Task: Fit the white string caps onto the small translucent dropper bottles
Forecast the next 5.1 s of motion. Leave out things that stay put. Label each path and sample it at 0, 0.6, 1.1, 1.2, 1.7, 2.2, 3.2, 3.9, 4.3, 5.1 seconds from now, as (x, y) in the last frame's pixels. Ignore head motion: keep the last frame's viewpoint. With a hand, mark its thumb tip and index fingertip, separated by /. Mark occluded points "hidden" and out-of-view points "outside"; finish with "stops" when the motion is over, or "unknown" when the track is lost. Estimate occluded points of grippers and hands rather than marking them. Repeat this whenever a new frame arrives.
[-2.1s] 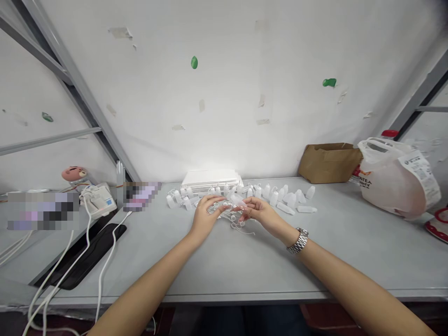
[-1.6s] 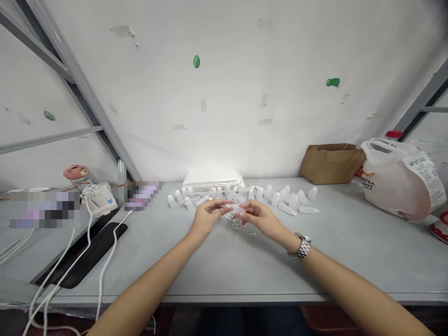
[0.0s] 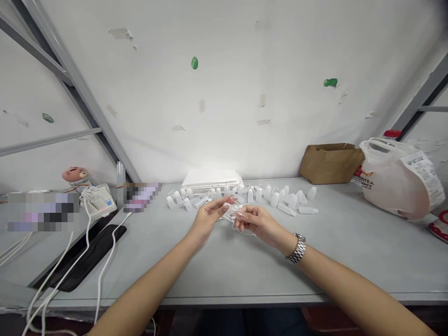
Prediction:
small translucent dropper bottle: (235, 211) (234, 217) (235, 213) (236, 214) (232, 214) (236, 209) (241, 199) (241, 198) (236, 207) (231, 212)
white string cap: (228, 204) (228, 208) (228, 206) (229, 207) (228, 207) (230, 203) (218, 216) (213, 210) (222, 203) (225, 206)
left hand: (228, 206)/(232, 201) (229, 207)/(231, 210) (227, 204)/(230, 207) (228, 205)/(232, 209) (228, 204)/(234, 208) (226, 203)/(232, 200) (221, 217)/(222, 216) (216, 211)/(221, 210) (219, 200)/(220, 198) (223, 203)/(223, 201)
right hand: (239, 214)/(240, 221) (239, 216)/(240, 223) (234, 215)/(233, 218) (234, 216)/(234, 224) (231, 219)/(230, 223) (237, 211)/(231, 216) (246, 203)/(240, 207) (245, 204)/(239, 207) (239, 211)/(233, 215) (233, 215)/(230, 220)

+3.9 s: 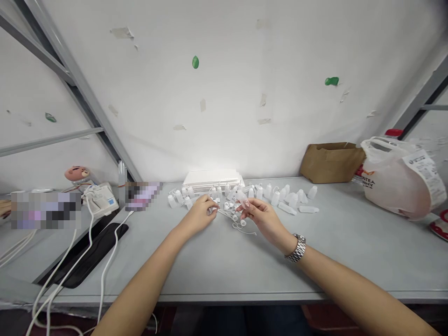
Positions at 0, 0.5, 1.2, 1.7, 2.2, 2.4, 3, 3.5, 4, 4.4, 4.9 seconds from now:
small translucent dropper bottle: (242, 197) (236, 206) (232, 211) (234, 211) (234, 211) (246, 199) (236, 211) (237, 210) (232, 213) stops
white string cap: (214, 209) (222, 202) (226, 205) (228, 205) (226, 202) (222, 200) (228, 201) (232, 204) (223, 207) stops
left hand: (217, 210)/(222, 209) (220, 199)/(221, 197) (224, 202)/(224, 200) (226, 203)/(226, 201) (224, 201)/(226, 200) (221, 199)/(223, 197) (222, 201)/(223, 198) (227, 207)/(230, 207) (220, 199)/(217, 195) (223, 202)/(219, 199) (223, 201)/(222, 199)
right hand: (246, 203)/(240, 205) (240, 210)/(234, 214) (234, 214)/(231, 219) (234, 213)/(232, 219) (238, 212)/(233, 217) (246, 209)/(241, 207) (235, 217)/(238, 213) (234, 217)/(239, 215) stops

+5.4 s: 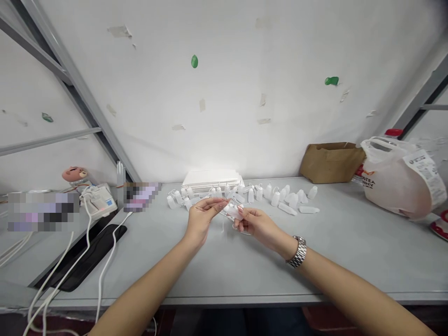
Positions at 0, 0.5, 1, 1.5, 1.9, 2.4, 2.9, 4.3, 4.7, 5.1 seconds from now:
small translucent dropper bottle: (234, 211) (233, 214) (231, 215) (233, 214) (239, 204) (244, 200) (240, 205) (237, 211) stops
white string cap: (227, 205) (226, 207) (223, 208) (227, 203) (232, 198) (236, 194) (229, 203) (226, 207) stops
left hand: (224, 204)/(222, 200) (224, 203)/(222, 198) (222, 201)/(220, 197) (223, 199)/(228, 196) (223, 199)/(228, 201) (232, 213)/(231, 210) (215, 197)/(216, 196) (216, 200)/(219, 199) stops
right hand: (239, 208)/(237, 219) (239, 207)/(234, 226) (235, 217)/(233, 226) (237, 213)/(232, 226) (240, 209)/(242, 210) (244, 204)/(249, 203) (240, 210)/(243, 207) (238, 216)/(241, 215) stops

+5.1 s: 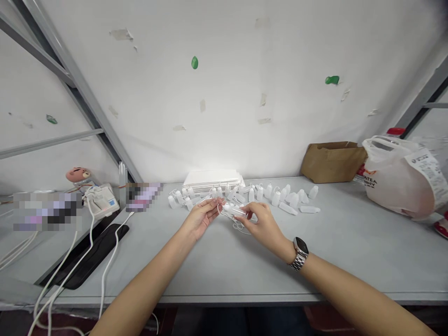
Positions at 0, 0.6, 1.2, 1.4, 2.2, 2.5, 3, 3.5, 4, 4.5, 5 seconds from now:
small translucent dropper bottle: (237, 211) (237, 211) (237, 211) (237, 212) (237, 213) (238, 209) (236, 211) (260, 188) (261, 195) stops
white string cap: (227, 206) (227, 206) (227, 206) (227, 207) (227, 208) (228, 204) (228, 206) (263, 182) (260, 188) stops
small translucent dropper bottle: (288, 208) (288, 208) (288, 208) (288, 208) (288, 208) (288, 208) (288, 208) (288, 207) (288, 207) (287, 206) (271, 206)
left hand: (217, 201)/(220, 199) (217, 200)/(220, 199) (218, 202)/(220, 200) (219, 202)/(220, 200) (223, 203)/(222, 201) (218, 197)/(220, 196) (221, 200)/(222, 200) (214, 198)/(216, 197) (216, 199)/(219, 198) (237, 222)/(239, 213) (234, 223)/(238, 221)
right hand: (238, 216)/(242, 214) (238, 216)/(241, 214) (238, 217)/(242, 215) (237, 218)/(243, 217) (238, 217)/(243, 218) (239, 213)/(242, 213) (237, 216)/(237, 211) (258, 194)/(261, 194) (261, 203)/(263, 202) (291, 206)/(289, 206) (275, 213)/(275, 211)

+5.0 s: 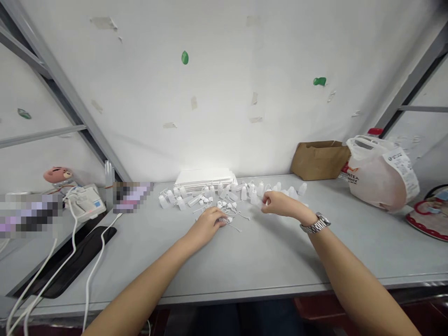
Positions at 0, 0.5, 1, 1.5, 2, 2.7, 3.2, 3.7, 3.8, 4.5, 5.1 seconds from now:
small translucent dropper bottle: (262, 203) (240, 206) (236, 205) (232, 208) (232, 209) (231, 209) (230, 207) (231, 209) (231, 211) (229, 209) (229, 208)
white string cap: (229, 219) (218, 205) (225, 207) (225, 206) (226, 204) (225, 206) (223, 204) (224, 205) (224, 206) (223, 204) (222, 203)
left hand: (226, 221)/(231, 219) (219, 207)/(219, 208) (224, 209)/(225, 206) (223, 208)/(226, 205) (223, 206)/(224, 202) (222, 205)/(226, 202) (222, 207)/(225, 200) (220, 205)/(224, 205) (221, 204)/(224, 204) (221, 205)/(225, 202) (221, 203)/(224, 199)
right hand: (266, 210)/(266, 208) (238, 208)/(242, 207) (236, 207)/(236, 205) (231, 212)/(233, 210) (231, 208)/(229, 212) (231, 209)/(230, 214) (230, 209)/(233, 213) (229, 210)/(234, 212) (227, 214)/(234, 212) (229, 211)/(230, 215) (230, 210)/(229, 215)

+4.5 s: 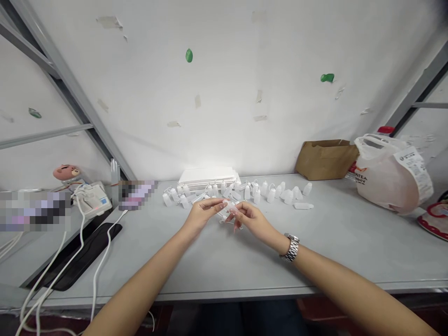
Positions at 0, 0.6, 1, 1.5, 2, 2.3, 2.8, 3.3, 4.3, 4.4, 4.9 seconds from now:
small translucent dropper bottle: (233, 208) (232, 207) (233, 210) (234, 212) (233, 212) (231, 208) (231, 212) (230, 214) (242, 193) stops
white string cap: (226, 203) (225, 202) (226, 205) (227, 208) (227, 205) (225, 204) (225, 205) (225, 206) (223, 218) stops
left hand: (225, 204)/(228, 201) (225, 202)/(228, 198) (225, 204)/(227, 203) (226, 206)/(228, 206) (227, 208)/(229, 206) (222, 200)/(229, 201) (227, 207)/(228, 207) (226, 205)/(233, 208) (226, 212)/(224, 205) (228, 217)/(228, 210) (222, 217)/(227, 217)
right hand: (232, 210)/(233, 214) (233, 209)/(233, 214) (230, 214)/(234, 215) (232, 217)/(235, 217) (230, 216)/(233, 219) (231, 211)/(232, 219) (230, 213)/(230, 222) (234, 212)/(229, 225) (248, 193)/(241, 205) stops

